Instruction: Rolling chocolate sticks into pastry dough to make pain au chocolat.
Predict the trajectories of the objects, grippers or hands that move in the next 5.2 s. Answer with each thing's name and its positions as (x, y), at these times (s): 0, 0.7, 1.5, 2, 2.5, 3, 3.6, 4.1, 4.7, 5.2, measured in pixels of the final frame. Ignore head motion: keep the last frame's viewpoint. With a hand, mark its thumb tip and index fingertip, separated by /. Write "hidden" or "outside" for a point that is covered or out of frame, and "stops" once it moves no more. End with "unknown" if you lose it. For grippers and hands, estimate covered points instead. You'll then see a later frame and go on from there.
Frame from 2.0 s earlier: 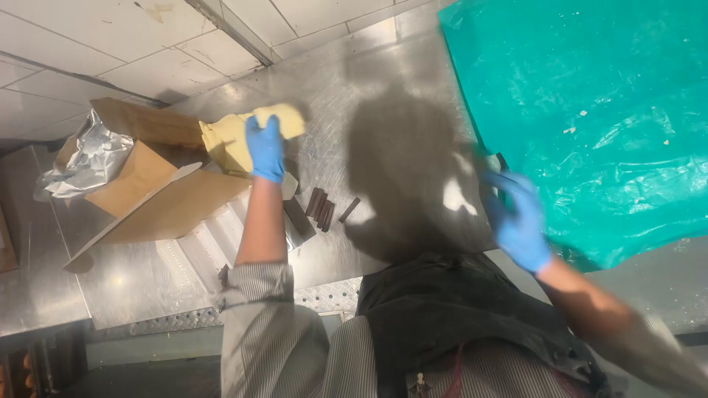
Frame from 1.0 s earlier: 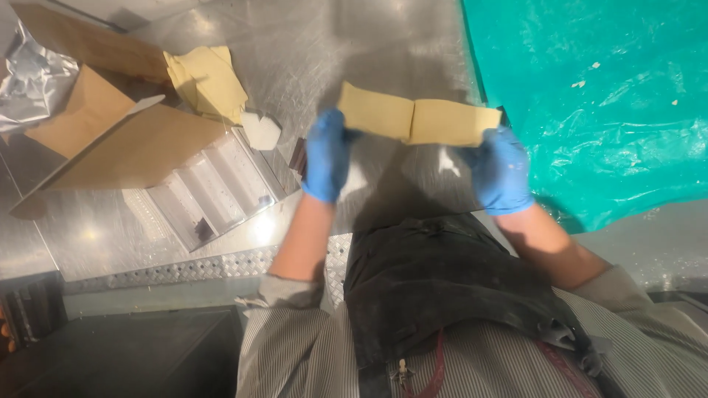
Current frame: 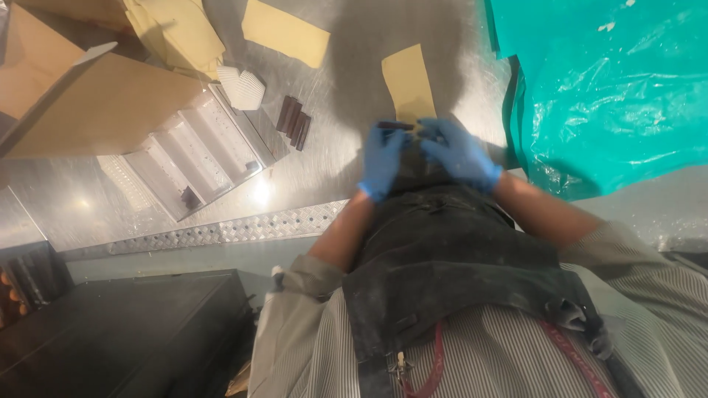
dark chocolate stick: (395, 126) (414, 123) hidden hidden hidden hidden hidden hidden hidden hidden
dark chocolate stick: hidden hidden hidden hidden hidden (378, 120) (417, 121) hidden hidden hidden
left hand: (401, 132)/(400, 125) (398, 128)/(397, 129) (398, 118)/(395, 119) (417, 140)/(418, 113) (313, 131)/(311, 133) (360, 141)/(370, 120) (407, 133)/(412, 114) (415, 137)/(415, 119) (415, 128)/(416, 109) (408, 119)/(409, 103)
right hand: (416, 142)/(418, 124) (428, 119)/(428, 113) (420, 113)/(424, 111) (421, 141)/(420, 113) (447, 141)/(447, 115) (418, 121)/(414, 103) (426, 120)/(422, 116) (425, 131)/(427, 121) (422, 125)/(416, 109) (422, 114)/(422, 103)

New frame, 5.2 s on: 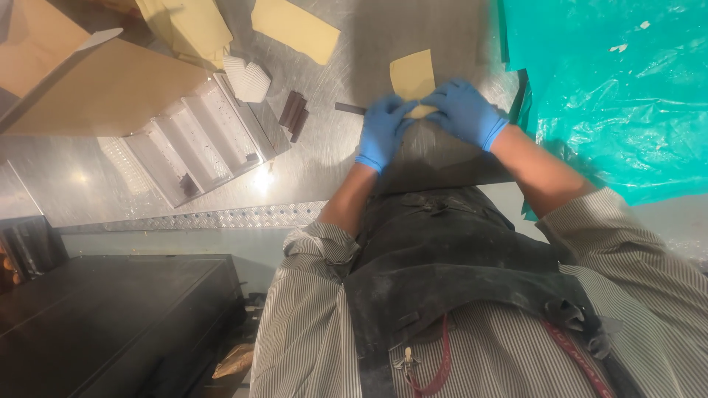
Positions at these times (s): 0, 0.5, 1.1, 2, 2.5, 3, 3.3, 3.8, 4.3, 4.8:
rectangular dough piece: (414, 83) (414, 76) (402, 61) (426, 127) outside (625, 172) (555, 172) (552, 195) (559, 199) (561, 201)
left hand: (412, 119)/(414, 102) (421, 116)/(426, 96) (363, 138)/(342, 111) (410, 106)/(427, 93) (559, 195)/(557, 200) (519, 202)/(514, 210) (509, 199)/(499, 203) (532, 199)/(515, 209) (516, 201)/(513, 208) (434, 164)/(439, 161)
right hand: (427, 115)/(428, 103) (424, 93)/(427, 86) (394, 118)/(391, 76) (431, 133)/(430, 132) outside (607, 191)/(625, 163) (539, 181)/(564, 160) (548, 201)/(536, 179) (567, 209)/(554, 186) (564, 209)/(559, 187)

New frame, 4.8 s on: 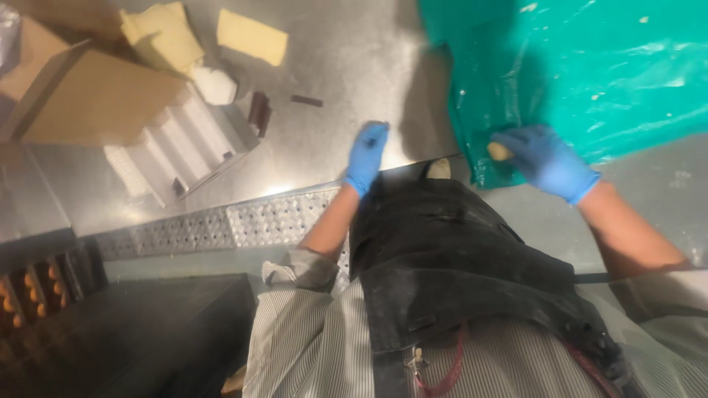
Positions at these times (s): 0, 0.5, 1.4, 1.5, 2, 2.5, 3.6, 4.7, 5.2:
rectangular dough piece: (499, 150) (516, 144) (522, 112) (519, 113) (599, 120) (594, 122) (546, 147) (541, 125) (595, 128)
left hand: (385, 135)/(388, 132) (486, 157)/(474, 164) (358, 114)/(359, 115) (333, 111)/(336, 107) (346, 92)/(348, 80) (438, 113)/(440, 103) (532, 159)/(560, 131) (510, 150)/(538, 113) (274, 94)/(268, 82)
right hand: (508, 160)/(496, 138) (517, 155)/(507, 129) (506, 123)/(533, 95) (501, 133)/(531, 94) (578, 128)/(615, 101) (579, 125)/(609, 108) (600, 96)/(643, 70) (630, 51)/(681, 11) (416, 48)/(408, 29)

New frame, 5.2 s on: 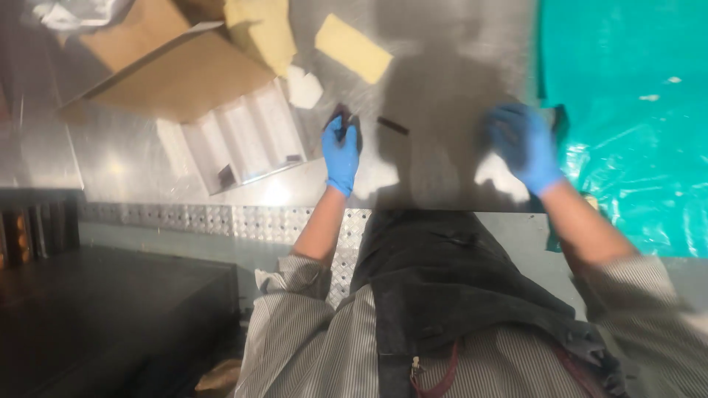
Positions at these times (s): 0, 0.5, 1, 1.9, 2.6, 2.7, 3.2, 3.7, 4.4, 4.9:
rectangular dough piece: (353, 49) (370, 59) (486, 110) (500, 139) (500, 139) (504, 135) (500, 140) (506, 143) stops
dark chocolate stick: (393, 126) (393, 126) (393, 126) (486, 173) (489, 171) (490, 168) hidden hidden hidden hidden
dark chocolate stick: hidden hidden hidden hidden hidden hidden hidden hidden (383, 158) (447, 166)
left hand: (351, 129)/(348, 117) (368, 208)/(364, 190) (409, 176)/(408, 148) (478, 175)/(485, 163) (477, 170)/(481, 165) (474, 181)/(480, 166) (475, 161)/(471, 164) (471, 197)/(484, 173) (386, 172)/(377, 161) (432, 177)/(438, 166)
right hand: (495, 132)/(494, 115) (407, 71)/(410, 68) (511, 99)/(509, 87) (500, 172)/(501, 166) (502, 178)/(499, 173) (492, 185)/(502, 169) (503, 168)/(508, 166) (505, 183)/(509, 177) (488, 195)/(503, 174) (499, 191)/(498, 183)

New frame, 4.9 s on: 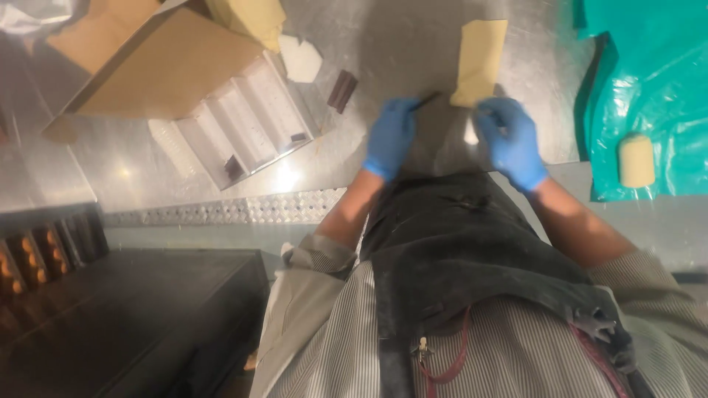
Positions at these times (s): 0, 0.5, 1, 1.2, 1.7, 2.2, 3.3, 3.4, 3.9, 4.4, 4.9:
rectangular dough piece: (636, 161) (636, 161) (636, 161) (636, 161) (636, 161) (636, 161) (636, 161) (636, 161) (636, 161) (629, 157) (621, 153)
rectangular dough piece: (480, 62) (480, 62) (481, 58) (473, 63) (478, 50) (485, 50) (476, 34) (459, 35) (399, 84) (672, 128) (669, 140)
dark chocolate stick: (424, 102) (467, 96) hidden hidden hidden hidden hidden hidden hidden hidden hidden
left hand: (409, 118)/(414, 104) (459, 98)/(463, 93) (459, 116)/(464, 92) (449, 115)/(460, 98) (458, 110)/(470, 84) (459, 92)/(469, 74) (428, 84)/(404, 55) (415, 112)/(393, 85) (362, 108)/(403, 103) (576, 165)/(586, 115) (578, 173)/(599, 117)
right hand: (479, 115)/(478, 106) (471, 98)/(471, 93) (467, 113)/(472, 98) (465, 115)/(472, 98) (482, 83)/(478, 80) (483, 88)/(477, 75) (439, 83)/(465, 37) (432, 65)/(467, 9) (383, 101)/(399, 100) (606, 154)/(615, 121) (613, 134)/(629, 134)

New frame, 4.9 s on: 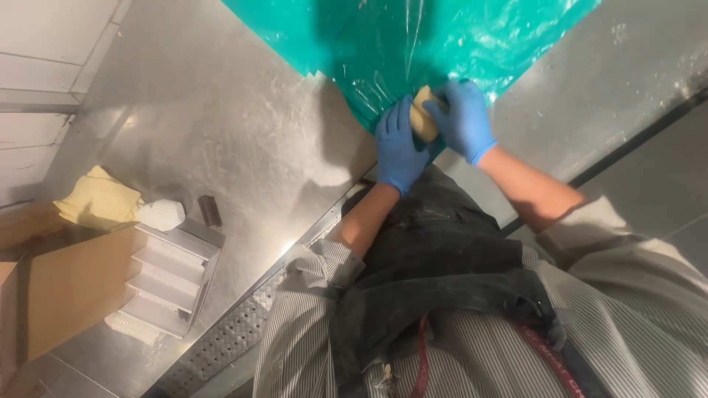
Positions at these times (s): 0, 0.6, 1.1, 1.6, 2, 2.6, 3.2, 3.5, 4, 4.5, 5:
rectangular dough piece: (421, 125) (436, 133) stops
rectangular dough piece: (429, 105) (450, 118) stops
stack of dough sheets: (100, 200) (100, 200) (93, 165) (97, 183) (67, 161) (255, 160) (259, 169) (199, 169) (145, 171) stops
rectangular dough piece: hidden hidden hidden hidden hidden hidden (283, 165) (269, 121) (230, 118) (271, 138) (278, 146)
left hand: (435, 139)/(410, 98) (216, 167)/(184, 163) (66, 170)/(81, 172) (86, 175)/(81, 181) (58, 153)/(51, 157) (271, 158)/(255, 149) (276, 173)/(257, 161) (188, 172)/(186, 166) (204, 167)/(201, 156) (332, 179)/(308, 155) (237, 211)/(225, 204)
right hand: (426, 104)/(437, 96) (452, 109)/(441, 82) (435, 115)/(425, 111) (422, 115)/(414, 117) (390, 112)/(384, 110) (306, 177)/(287, 130) (298, 188)/(295, 138) (318, 128)/(315, 117) (276, 139)/(279, 117) (320, 169)/(300, 156) (309, 153)/(300, 137)

